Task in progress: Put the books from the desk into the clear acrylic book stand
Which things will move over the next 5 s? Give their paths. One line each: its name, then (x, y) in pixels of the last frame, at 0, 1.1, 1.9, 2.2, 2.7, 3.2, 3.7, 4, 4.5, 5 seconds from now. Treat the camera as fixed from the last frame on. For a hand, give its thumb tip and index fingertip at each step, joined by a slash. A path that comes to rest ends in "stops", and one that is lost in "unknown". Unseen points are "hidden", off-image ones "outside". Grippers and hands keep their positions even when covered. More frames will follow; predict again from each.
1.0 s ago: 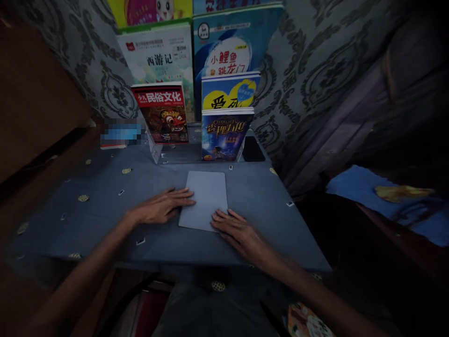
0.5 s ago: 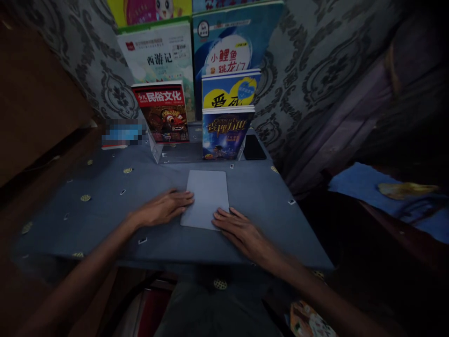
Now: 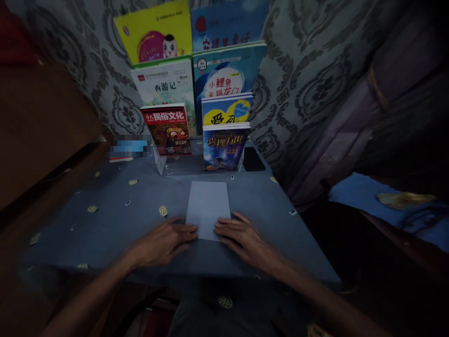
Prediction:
grey notebook: (208, 209) (210, 213) (198, 186) (175, 176) (149, 117) (159, 120) (163, 127) stops
left hand: (190, 247)/(200, 240) (188, 209)/(203, 205) (181, 185)/(188, 180) (165, 175)/(171, 171) (143, 127)/(146, 125) (149, 130)/(152, 134) (153, 136)/(149, 126) (154, 136)/(151, 125) (153, 135)/(152, 128) (155, 136)/(153, 129)
right hand: (221, 238)/(210, 231) (218, 215)/(210, 202) (216, 192)/(209, 186) (197, 181)/(189, 177) (177, 129)/(175, 132) (182, 132)/(180, 132) (184, 141)/(183, 127) (184, 143)/(185, 129) stops

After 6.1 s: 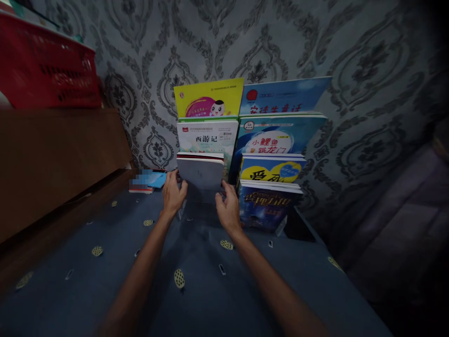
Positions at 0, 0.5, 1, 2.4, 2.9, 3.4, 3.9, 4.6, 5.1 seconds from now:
light blue book with girl on cover: (149, 179) (149, 179) (152, 178) (142, 199) (143, 215) (163, 258) (220, 291) (294, 321) (288, 321)
left hand: (183, 180)/(182, 171) (166, 183)/(168, 178) (159, 188)/(160, 182) (140, 216)/(146, 210) (141, 236)/(149, 227) (178, 289)/(186, 274) outside/(267, 330) outside (243, 276)/(248, 266)
right hand: (217, 193)/(218, 178) (213, 205)/(220, 187) (200, 258)/(193, 240) (197, 257)/(188, 249) (197, 256)/(188, 246) (197, 266)/(186, 256) (251, 277)/(238, 267) (329, 331)/(305, 310) (239, 266)/(226, 249)

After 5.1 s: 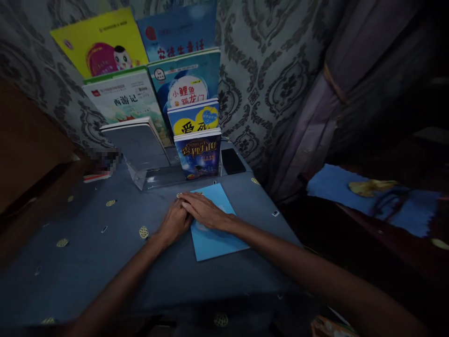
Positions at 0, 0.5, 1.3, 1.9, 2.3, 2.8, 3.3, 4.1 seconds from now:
light blue book with girl on cover: (216, 223) (217, 221) (214, 217) (216, 219) (213, 220) (215, 220) (212, 221) (223, 268)
left hand: (192, 210)/(197, 203) (194, 210)/(196, 201) (235, 240)/(248, 234) (216, 264)/(236, 259) (188, 215)/(193, 202) (188, 215)/(192, 202) (191, 254)/(203, 241) (188, 315)/(207, 299)
right hand: (184, 204)/(177, 197) (216, 195)/(207, 189) (215, 195)/(209, 186) (214, 202)/(209, 189) (195, 220)/(193, 198) (198, 252)/(198, 221) (229, 257)/(227, 223) (268, 315)/(246, 302)

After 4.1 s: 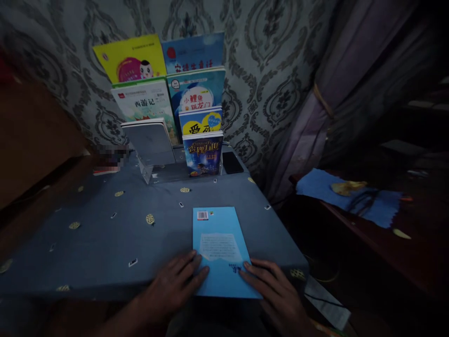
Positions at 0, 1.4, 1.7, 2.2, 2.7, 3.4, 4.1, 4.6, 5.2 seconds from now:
light blue book with girl on cover: (221, 248) (219, 212) stops
left hand: (189, 286)/(207, 271) (195, 197)/(197, 194) (193, 201)/(198, 196) (195, 200)/(198, 196) (202, 194)/(208, 190) (221, 192)/(227, 187) (232, 223)/(247, 226) (229, 234)/(251, 237) (194, 192)/(201, 191)
right hand: (258, 287)/(240, 272) (218, 202)/(211, 195) (191, 203)/(188, 190) (227, 194)/(219, 184) (229, 190)/(221, 183) (233, 186)/(226, 179) (232, 189)/(225, 180) (232, 191)/(224, 182) (209, 200)/(200, 197)

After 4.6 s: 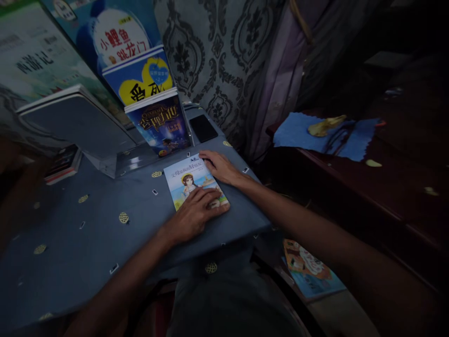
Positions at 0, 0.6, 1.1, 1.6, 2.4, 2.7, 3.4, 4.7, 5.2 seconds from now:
light blue book with girl on cover: (195, 188) (196, 188) (194, 188) (194, 188) (195, 189) (177, 190) (164, 192) stops
left hand: (208, 211)/(230, 207) (165, 175)/(173, 172) (161, 176)/(172, 172) (162, 176)/(172, 173) (167, 178)/(173, 173) (161, 175)/(166, 170) (188, 182)/(182, 178) (186, 177)/(181, 180) (174, 225)/(174, 199)
right hand: (206, 162)/(196, 154) (182, 179)/(172, 179) (183, 206)/(169, 210) (200, 235)/(181, 240) (236, 216)/(217, 214) (211, 226)/(193, 224) (192, 153)/(186, 152) (189, 161)/(183, 157) (183, 168)/(174, 163)

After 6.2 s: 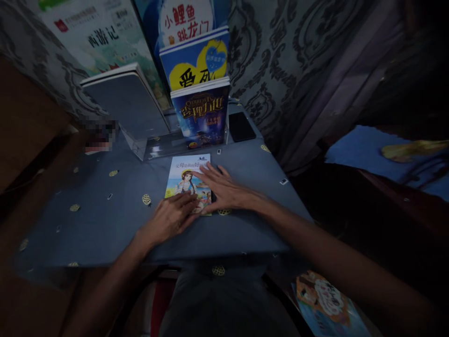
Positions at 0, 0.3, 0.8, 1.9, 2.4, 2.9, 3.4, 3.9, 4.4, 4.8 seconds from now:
light blue book with girl on cover: (189, 183) (189, 185) (189, 186) (189, 184) (175, 167) (176, 167) (166, 187) (155, 175) (150, 172) (145, 170)
left hand: (198, 214)/(201, 205) (192, 204)/(196, 195) (181, 170)/(180, 161) (176, 163)/(176, 164) (139, 146)/(152, 146) (139, 164)/(159, 169) (147, 189)/(144, 172) (138, 176)/(131, 158) (133, 168)/(129, 156) (132, 166)/(122, 151)
right hand: (199, 212)/(192, 172) (201, 218)/(191, 174) (194, 181)/(199, 157) (199, 210)/(201, 170) (192, 171)/(191, 157) (197, 178)/(193, 168) (191, 186)/(179, 180) (176, 177)/(166, 173) (170, 174)/(161, 170) (169, 171)/(155, 164)

